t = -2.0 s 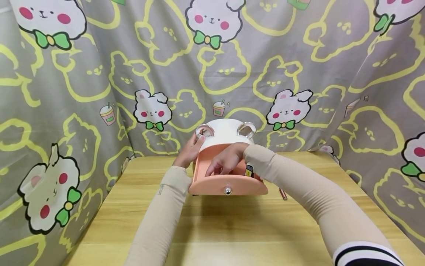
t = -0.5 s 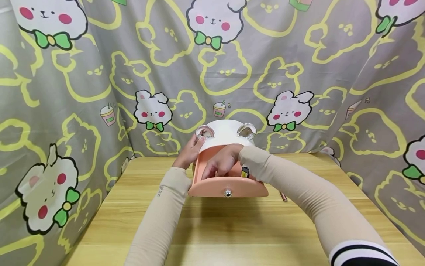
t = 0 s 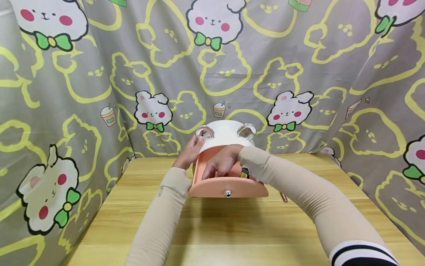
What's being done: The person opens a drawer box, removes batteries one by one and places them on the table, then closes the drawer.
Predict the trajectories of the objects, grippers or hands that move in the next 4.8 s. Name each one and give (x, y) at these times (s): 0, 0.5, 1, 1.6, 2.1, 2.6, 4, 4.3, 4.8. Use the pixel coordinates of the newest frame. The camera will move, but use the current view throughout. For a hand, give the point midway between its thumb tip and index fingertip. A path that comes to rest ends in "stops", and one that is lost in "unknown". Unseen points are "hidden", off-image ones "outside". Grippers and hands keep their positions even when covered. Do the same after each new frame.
right hand: (210, 191) (207, 191) (216, 191) (218, 190) (220, 187) (218, 185) (221, 169) (222, 167) (225, 163)

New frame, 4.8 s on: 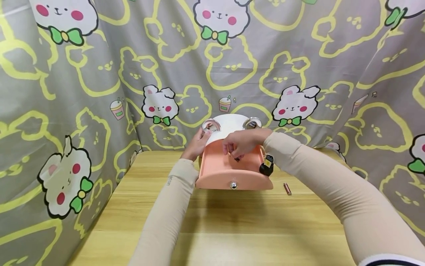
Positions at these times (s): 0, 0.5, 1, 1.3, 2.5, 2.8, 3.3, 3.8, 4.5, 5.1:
black and gold battery: (234, 157) (239, 155) (248, 155) (254, 154) (273, 156) (275, 158) (279, 161) (282, 166) (285, 172) (287, 177)
right hand: (230, 156) (236, 153) (244, 153) (250, 152) (271, 153) (274, 154) (278, 158) (281, 162) (285, 169) (286, 175)

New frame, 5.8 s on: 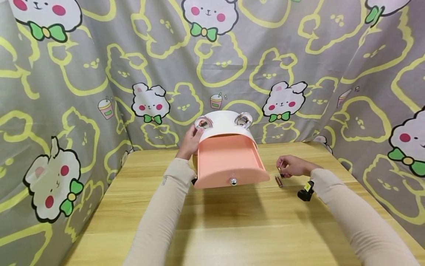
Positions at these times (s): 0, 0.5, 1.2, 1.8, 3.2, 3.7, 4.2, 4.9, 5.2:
black and gold battery: (281, 174) (283, 176) (283, 181) (284, 183) (285, 184) (285, 184) (285, 185) (285, 185) hidden
right hand: (281, 171) (282, 175) (283, 178) (284, 181) (285, 181) (285, 179) (279, 175) (271, 175) (253, 185)

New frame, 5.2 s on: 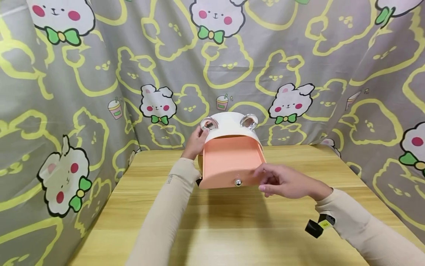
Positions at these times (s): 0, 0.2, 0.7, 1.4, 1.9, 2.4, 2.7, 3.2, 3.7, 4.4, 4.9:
pink drawer with silver knob: (235, 167) (235, 167) (234, 166) (233, 161) (231, 155) (231, 151) (231, 150) (231, 148) stops
right hand: (257, 186) (245, 189) (237, 189) (235, 178) (233, 169) (231, 161) (230, 158) (230, 153) (230, 151) (230, 149) (236, 155)

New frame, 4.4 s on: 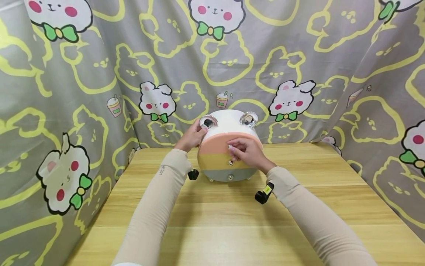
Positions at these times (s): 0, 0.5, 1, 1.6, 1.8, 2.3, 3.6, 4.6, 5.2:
right hand: (230, 147) (235, 154) (233, 163) (232, 162) (231, 163) (230, 162) (229, 164) (231, 173) (233, 179)

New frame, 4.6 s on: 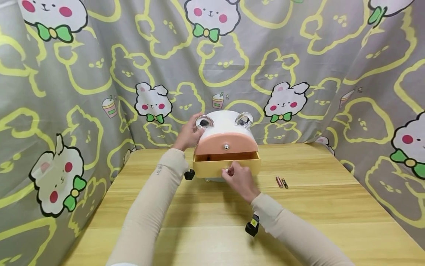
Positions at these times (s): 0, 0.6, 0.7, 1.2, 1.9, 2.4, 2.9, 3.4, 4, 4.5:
yellow drawer with silver knob: (226, 166) (228, 168) (228, 168) (229, 171) (229, 173) (229, 175) stops
right hand: (227, 173) (229, 179) (229, 180) (230, 186) (231, 189) (231, 192) (232, 196) (232, 197) (229, 193) (229, 197)

